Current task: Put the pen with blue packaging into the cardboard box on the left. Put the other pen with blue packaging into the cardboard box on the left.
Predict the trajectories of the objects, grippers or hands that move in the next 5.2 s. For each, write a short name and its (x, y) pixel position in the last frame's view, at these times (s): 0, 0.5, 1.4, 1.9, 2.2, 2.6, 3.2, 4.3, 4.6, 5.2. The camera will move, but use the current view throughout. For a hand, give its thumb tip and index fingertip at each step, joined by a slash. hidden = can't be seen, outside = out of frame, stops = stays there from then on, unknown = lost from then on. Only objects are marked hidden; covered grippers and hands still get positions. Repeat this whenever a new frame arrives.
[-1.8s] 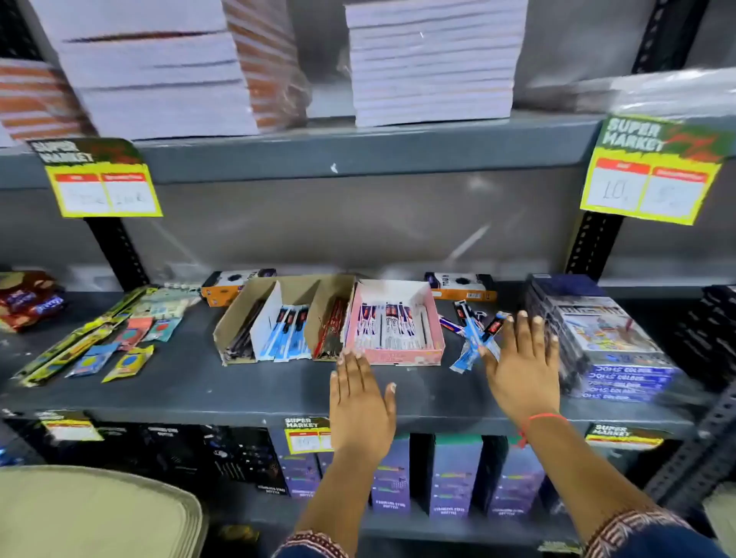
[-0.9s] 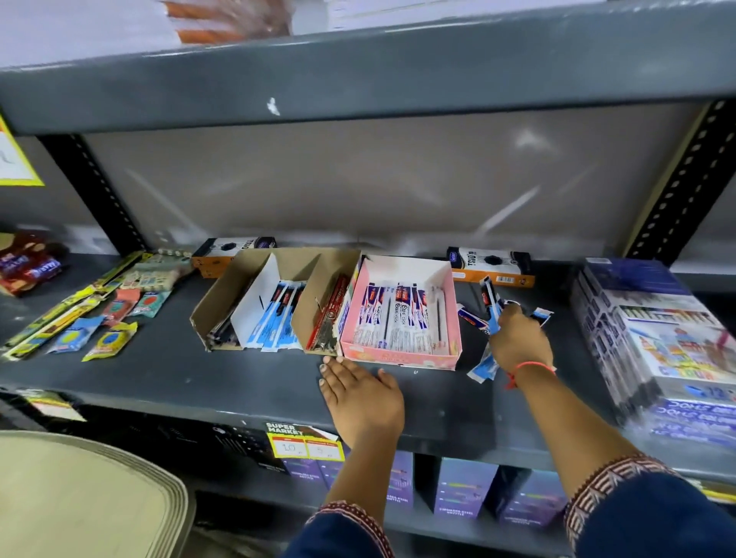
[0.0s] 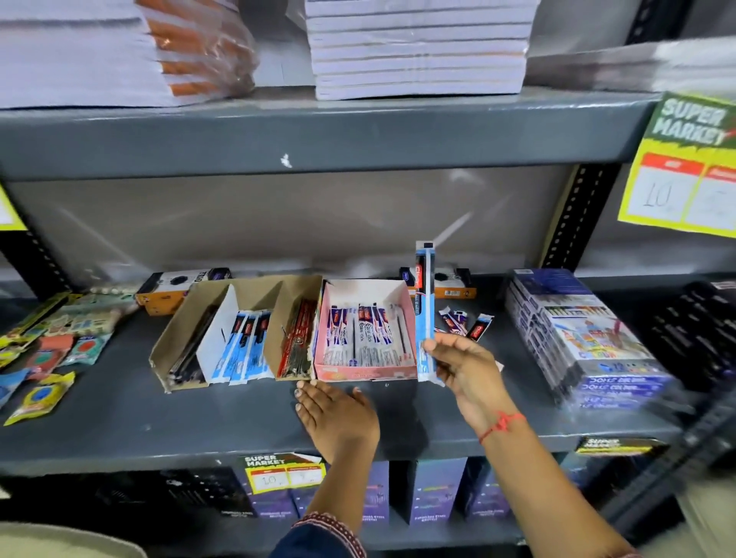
pen in blue packaging: (425, 311) (356, 318) (248, 339) (252, 333) (254, 340) (254, 340) (254, 340) (254, 340) (254, 340) hidden
pen in blue packaging: (470, 339) (470, 339) (470, 339) (470, 339) (470, 339) (470, 339) (462, 347) (383, 329) (341, 331) (230, 349)
left hand: (351, 387)/(307, 378) (316, 398)/(274, 385) (176, 406)/(141, 395) (176, 406)/(140, 393) (178, 406)/(142, 396) (242, 405)/(198, 396) (340, 396)/(298, 379) (340, 395)/(297, 378) (324, 401)/(281, 380) (164, 406)/(132, 390)
right hand: (422, 347)/(425, 342) (356, 352)/(361, 346) (240, 371)/(225, 366) (242, 352)/(244, 352) (234, 362)/(228, 359) (314, 345)/(301, 336) (460, 354)/(475, 349) (382, 362)/(390, 360) (343, 364)/(347, 364) (251, 366)/(224, 364)

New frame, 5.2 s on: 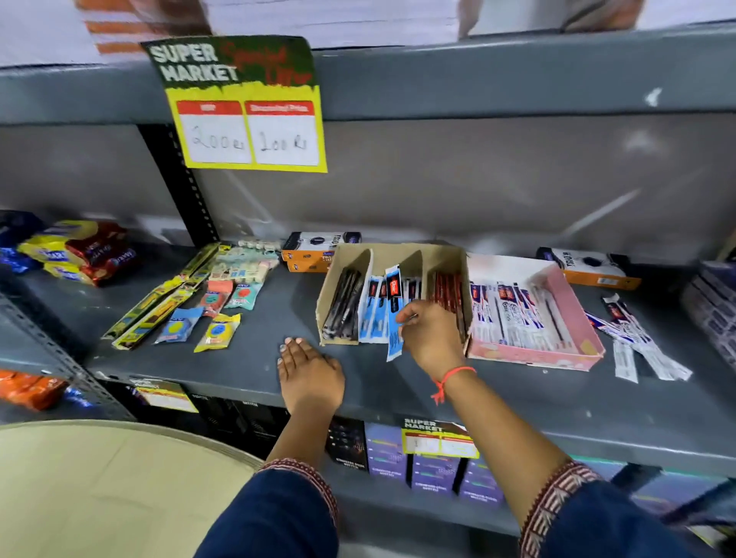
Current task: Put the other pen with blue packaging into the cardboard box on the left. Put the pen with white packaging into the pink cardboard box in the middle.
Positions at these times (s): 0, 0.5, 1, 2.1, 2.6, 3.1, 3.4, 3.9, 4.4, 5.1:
pen in white packaging: (639, 337) (639, 337) (639, 337) (638, 328) (646, 327) (637, 310) (590, 303) (561, 301) (541, 312) (539, 313)
pen in white packaging: (637, 345) (637, 345) (637, 345) (637, 345) (637, 345) (637, 345) (637, 345) (637, 345) (637, 345) (626, 334)
left hand: (323, 357)/(293, 338) (325, 351)/(294, 331) (326, 353)/(296, 330) (491, 379)/(449, 353) (498, 370)/(451, 351) (499, 370)/(452, 349) (500, 370)/(451, 350) (503, 372)/(450, 350) (477, 370)/(431, 345) (477, 367)/(433, 342)
right hand: (414, 331)/(392, 326) (398, 313)/(394, 314) (397, 317)/(393, 314) (660, 351)/(661, 338) (656, 345)/(646, 351) (625, 333)/(647, 320) (577, 338)/(601, 324) (553, 335)/(571, 320) (553, 320)/(540, 315) (655, 350)/(652, 340)

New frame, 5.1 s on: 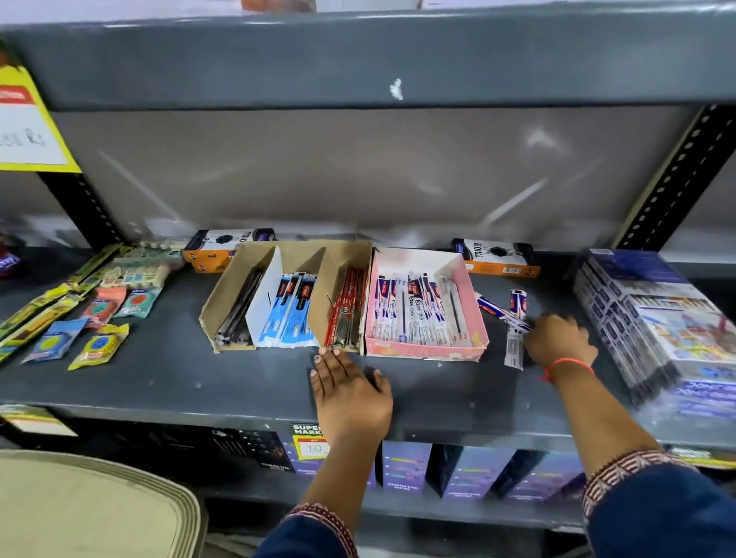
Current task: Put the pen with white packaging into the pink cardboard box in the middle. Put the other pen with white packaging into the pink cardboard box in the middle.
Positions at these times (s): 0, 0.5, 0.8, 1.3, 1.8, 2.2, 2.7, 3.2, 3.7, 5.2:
pen in white packaging: (516, 323) (527, 318) (467, 319) (429, 319) (442, 307) (442, 305) (438, 308) (438, 308) (438, 308) hidden
pen in white packaging: (516, 329) (516, 329) (516, 329) (516, 329) (516, 329) (516, 329) (515, 327) (516, 328) (501, 278) (431, 302)
right hand: (540, 337)/(542, 327) (519, 330)/(530, 327) (458, 344)/(465, 334) (428, 350)/(434, 338) (459, 314)/(444, 305) (458, 310)/(447, 298) (525, 340)/(537, 327) (519, 336)/(522, 336) (493, 301)/(502, 290) (430, 317)/(427, 315)

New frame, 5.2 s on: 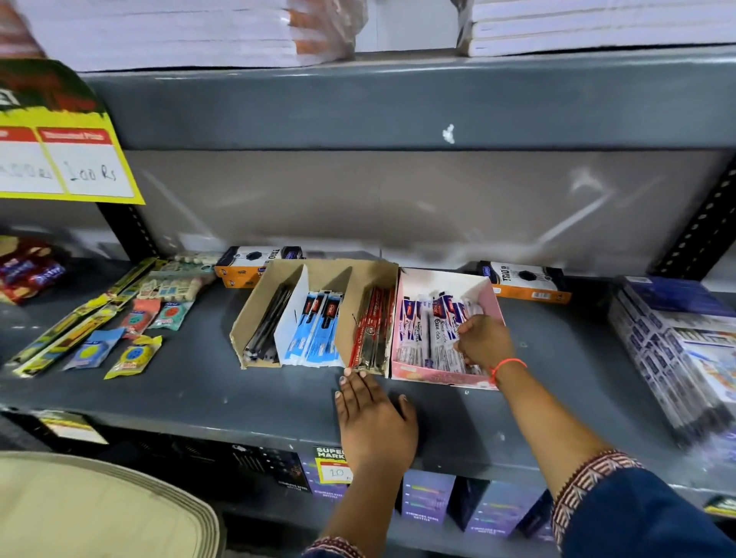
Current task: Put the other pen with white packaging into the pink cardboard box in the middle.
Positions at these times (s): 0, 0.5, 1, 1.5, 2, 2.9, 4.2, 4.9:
pen in white packaging: (459, 327) (450, 321) (449, 323) (448, 318) (444, 314) (445, 324) stops
left hand: (398, 393)/(356, 364) (402, 400)/(363, 387) (402, 394)/(359, 369) (403, 404)/(368, 396) (406, 413)/(372, 404) (406, 416)/(371, 408) (405, 410)/(368, 401) (407, 416)/(371, 409)
right hand: (457, 342)/(454, 340) (427, 341)/(436, 340) (429, 350)/(431, 350) (423, 343)/(430, 343) (434, 336)/(433, 336) (471, 326)/(469, 320) (480, 324)/(472, 317) (454, 342)/(447, 338)

